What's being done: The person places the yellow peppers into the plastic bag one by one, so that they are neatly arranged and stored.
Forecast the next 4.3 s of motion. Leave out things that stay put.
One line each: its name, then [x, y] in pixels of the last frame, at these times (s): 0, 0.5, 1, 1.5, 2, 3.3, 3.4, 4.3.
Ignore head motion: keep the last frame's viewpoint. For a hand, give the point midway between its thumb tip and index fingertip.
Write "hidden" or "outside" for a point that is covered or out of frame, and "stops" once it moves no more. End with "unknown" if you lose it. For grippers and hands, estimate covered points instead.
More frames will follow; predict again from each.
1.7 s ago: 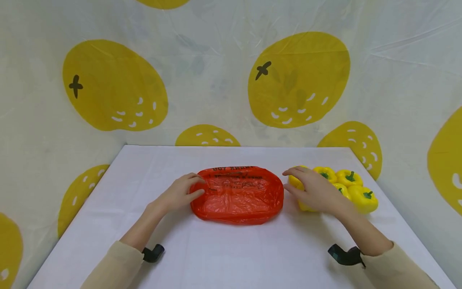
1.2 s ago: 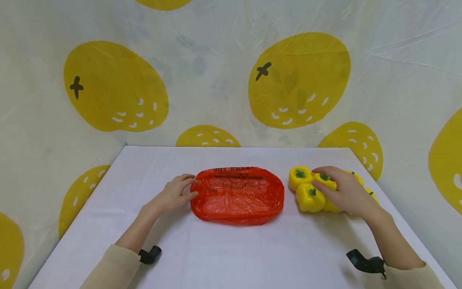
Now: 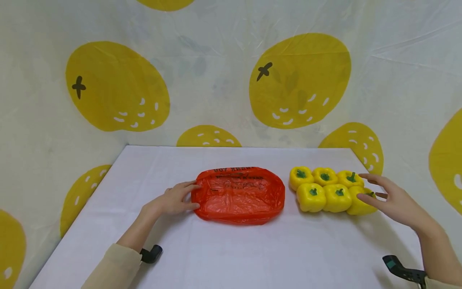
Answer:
yellow bell pepper: [361, 201] [361, 201] [364, 201] [365, 202] [374, 197] [331, 162] [324, 160] [271, 164]
right hand: [365, 186] [370, 195] [371, 200] [375, 201] [384, 196] [342, 161] [335, 161] [277, 164]

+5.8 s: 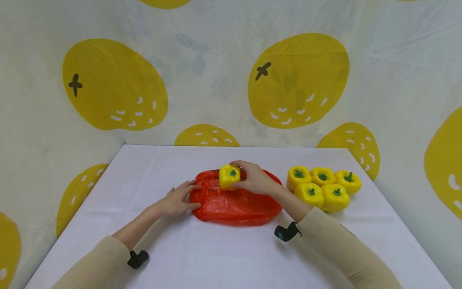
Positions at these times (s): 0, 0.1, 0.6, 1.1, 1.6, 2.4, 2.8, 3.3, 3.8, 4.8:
yellow bell pepper: [230, 177] [228, 177] [218, 177] stops
right hand: [235, 176] [233, 175] [224, 176] [223, 175] [233, 175] [265, 167] [287, 164] [317, 159] [343, 158] [353, 181]

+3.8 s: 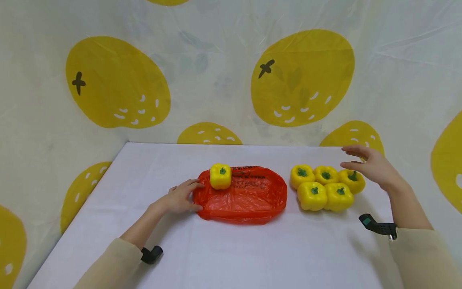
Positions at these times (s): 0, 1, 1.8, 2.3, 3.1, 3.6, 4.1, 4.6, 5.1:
yellow bell pepper: [352, 181] [352, 181] [351, 180] [353, 178] [351, 161] [332, 153] [307, 153] [287, 157] [269, 165]
right hand: [347, 156] [357, 180] [358, 179] [362, 175] [359, 156] [339, 148] [313, 148] [293, 153] [275, 162]

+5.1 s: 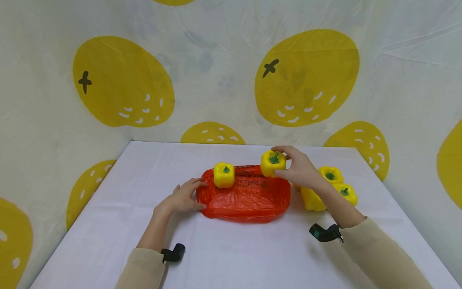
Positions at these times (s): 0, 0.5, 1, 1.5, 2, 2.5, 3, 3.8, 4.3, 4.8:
yellow bell pepper: [273, 164] [258, 173] [245, 183] [235, 190] [228, 195] [225, 194] stops
right hand: [279, 161] [262, 172] [249, 182] [240, 188] [233, 195] [229, 195] [229, 194] [242, 192] [262, 189] [290, 197]

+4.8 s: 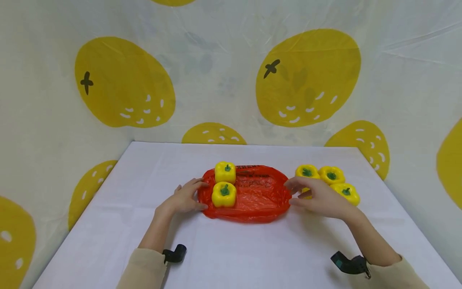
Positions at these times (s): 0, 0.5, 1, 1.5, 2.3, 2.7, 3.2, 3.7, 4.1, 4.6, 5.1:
yellow bell pepper: [348, 194] [348, 194] [346, 197] [369, 192] [372, 172] [372, 172] [368, 171] [368, 170] [368, 169] [363, 170] [362, 170]
right hand: [292, 197] [323, 187] [345, 184] [365, 183] [398, 178] [386, 175] [382, 170] [377, 166] stops

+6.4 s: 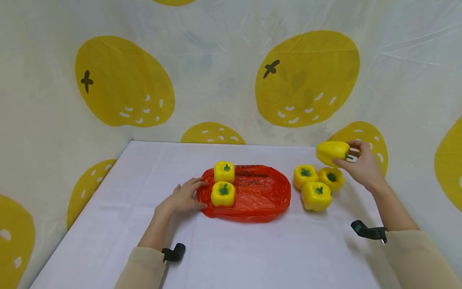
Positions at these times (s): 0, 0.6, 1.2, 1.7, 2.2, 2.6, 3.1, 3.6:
yellow bell pepper: [334, 153] [307, 152] [281, 159] [267, 169] [256, 173] [251, 176] [246, 177] [245, 177]
right hand: [347, 150] [320, 150] [293, 156] [276, 164] [261, 169] [254, 172] [248, 174] [250, 174]

